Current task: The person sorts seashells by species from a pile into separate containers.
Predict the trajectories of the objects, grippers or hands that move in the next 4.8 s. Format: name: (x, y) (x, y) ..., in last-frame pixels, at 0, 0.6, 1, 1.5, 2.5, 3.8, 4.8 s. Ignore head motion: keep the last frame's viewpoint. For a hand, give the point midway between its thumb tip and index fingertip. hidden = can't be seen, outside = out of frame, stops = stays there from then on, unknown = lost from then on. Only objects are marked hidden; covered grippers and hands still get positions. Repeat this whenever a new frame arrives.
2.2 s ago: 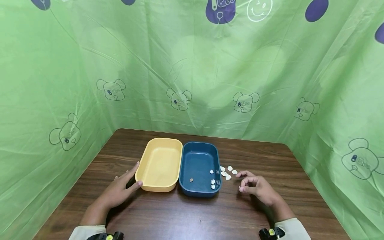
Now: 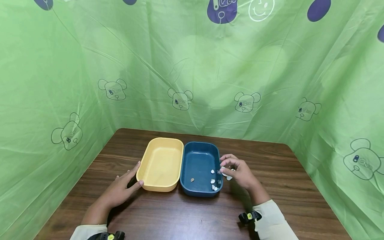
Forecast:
white ridged seashell: (225, 173) (225, 173) (225, 173) (225, 173) (225, 173) (226, 172) (230, 159)
right hand: (220, 169) (227, 165) (227, 169) (226, 172) (225, 177) (226, 175) (230, 163)

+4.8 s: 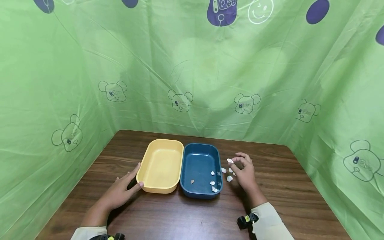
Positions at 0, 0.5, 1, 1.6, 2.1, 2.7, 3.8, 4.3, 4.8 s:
white ridged seashell: (230, 161) (224, 156) (210, 157) (194, 159) (181, 163) (173, 166) (173, 177) stops
right hand: (230, 164) (223, 159) (208, 159) (192, 161) (179, 165) (171, 168) (180, 166) (190, 164) (206, 162)

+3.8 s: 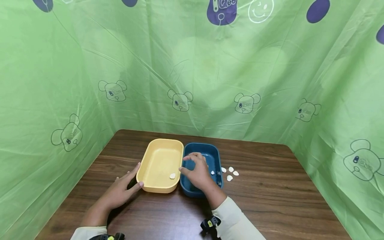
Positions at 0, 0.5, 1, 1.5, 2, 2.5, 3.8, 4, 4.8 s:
right hand: (180, 165) (190, 163) (206, 162) (219, 163) (228, 165) (229, 167) (224, 171) (224, 171) (226, 168)

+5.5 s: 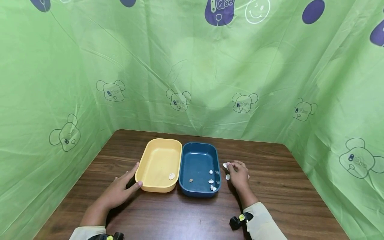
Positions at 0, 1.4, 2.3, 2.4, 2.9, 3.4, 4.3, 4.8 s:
white oval seashell: (226, 165) (224, 156) (208, 153) (205, 153) (190, 156) (181, 158) (159, 178) (159, 178)
right hand: (228, 166) (226, 157) (209, 153) (207, 153) (191, 156) (181, 158) (175, 159) (180, 156)

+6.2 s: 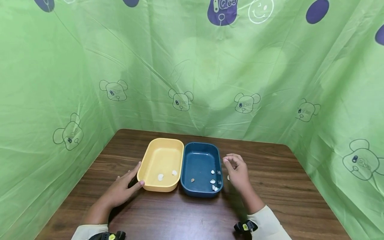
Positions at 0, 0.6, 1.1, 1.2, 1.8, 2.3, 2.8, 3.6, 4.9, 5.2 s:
white round seashell: (229, 177) (229, 177) (229, 177) (229, 177) (230, 178) (230, 177) (231, 177) (232, 175) (232, 163) (227, 160)
right hand: (223, 161) (231, 169) (233, 172) (232, 173) (230, 178) (230, 179) (231, 179) (233, 177) (233, 165) (228, 162)

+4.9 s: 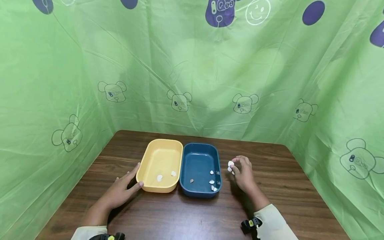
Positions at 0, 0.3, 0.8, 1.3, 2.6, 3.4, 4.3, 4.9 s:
white round seashell: (231, 163) (226, 161) (213, 157) (199, 156) (174, 171) (172, 166) stops
right hand: (231, 166) (227, 162) (213, 158) (199, 157) (175, 158) (183, 156) (203, 155) (221, 157)

